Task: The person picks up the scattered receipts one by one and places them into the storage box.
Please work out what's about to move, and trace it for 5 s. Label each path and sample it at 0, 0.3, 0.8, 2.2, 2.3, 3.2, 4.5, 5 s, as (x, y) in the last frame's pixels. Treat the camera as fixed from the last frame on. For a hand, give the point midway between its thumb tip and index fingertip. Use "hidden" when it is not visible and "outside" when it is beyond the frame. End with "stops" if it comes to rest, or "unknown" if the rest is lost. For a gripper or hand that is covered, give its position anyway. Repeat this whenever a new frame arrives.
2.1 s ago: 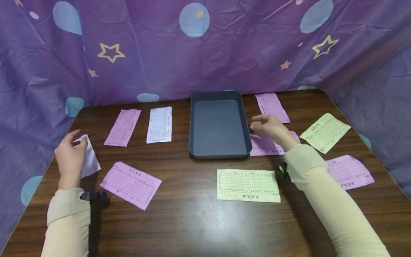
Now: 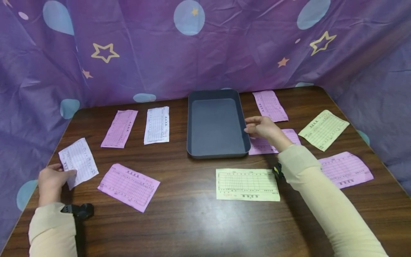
white receipt: (78, 162) (79, 162) (82, 157) (150, 124) (159, 123) (204, 123) (213, 132) (216, 134)
left hand: (78, 169) (77, 168) (79, 162) (149, 127) (156, 125) (201, 124) (209, 128) (206, 127)

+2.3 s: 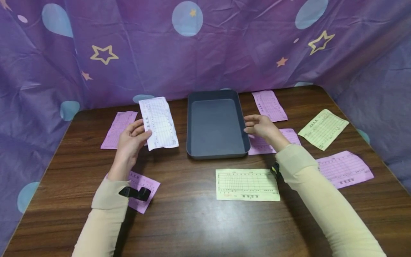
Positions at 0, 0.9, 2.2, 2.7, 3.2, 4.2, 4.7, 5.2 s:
white receipt: (159, 124) (204, 123) (213, 132) (216, 135) stops
left hand: (156, 126) (200, 124) (209, 129) (206, 128) (181, 129) (128, 145) (122, 156) (123, 161)

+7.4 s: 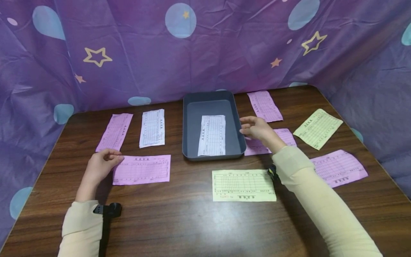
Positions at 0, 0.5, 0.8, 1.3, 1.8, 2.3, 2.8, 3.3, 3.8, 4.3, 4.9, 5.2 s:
pink receipt: (142, 169) (145, 157) (147, 148) (153, 134) (180, 132) (204, 131) (210, 134) (213, 136) stops
left hand: (130, 156) (130, 148) (128, 143) (135, 139) (161, 133) (187, 129) (196, 129) (200, 130) (201, 130) (185, 125) (139, 127) (124, 133)

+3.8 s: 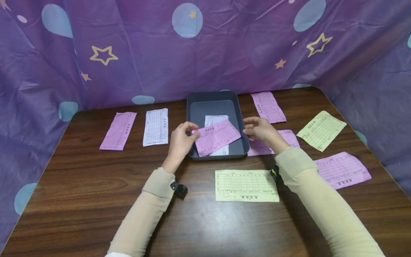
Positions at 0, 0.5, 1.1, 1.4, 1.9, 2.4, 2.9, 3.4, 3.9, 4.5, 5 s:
pink receipt: (118, 131) (118, 131) (118, 131) (118, 131) (118, 131) (122, 131) (128, 134) (130, 136) (131, 137) (134, 138) (128, 122)
left hand: (205, 130) (189, 125) (144, 126) (128, 131) (117, 138) (115, 140) (118, 144) (120, 145) (121, 146) (120, 143) (120, 134)

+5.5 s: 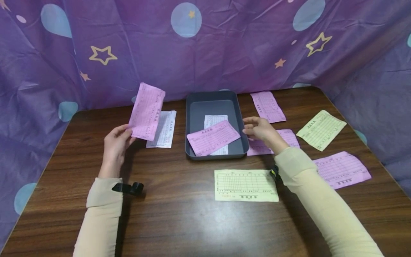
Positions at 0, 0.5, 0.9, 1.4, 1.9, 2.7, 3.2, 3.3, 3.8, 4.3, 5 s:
pink receipt: (146, 111) (177, 114) (195, 117) (209, 124) (210, 128) (215, 130) (216, 132) stops
left hand: (140, 128) (168, 128) (183, 129) (197, 132) (200, 133) (204, 135) (205, 135) (205, 135) (201, 132) (181, 127) (160, 131)

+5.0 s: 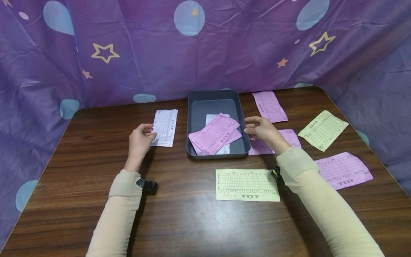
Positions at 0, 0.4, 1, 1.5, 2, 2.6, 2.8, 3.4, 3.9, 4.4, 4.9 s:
white receipt: (164, 128) (164, 128) (163, 128) (164, 128) (165, 129) (166, 124) (166, 119) (173, 109) (195, 111) (213, 118) (219, 124)
left hand: (161, 130) (158, 133) (159, 135) (160, 138) (158, 137) (158, 133) (160, 130) (169, 123) (187, 125) (204, 129) (208, 132)

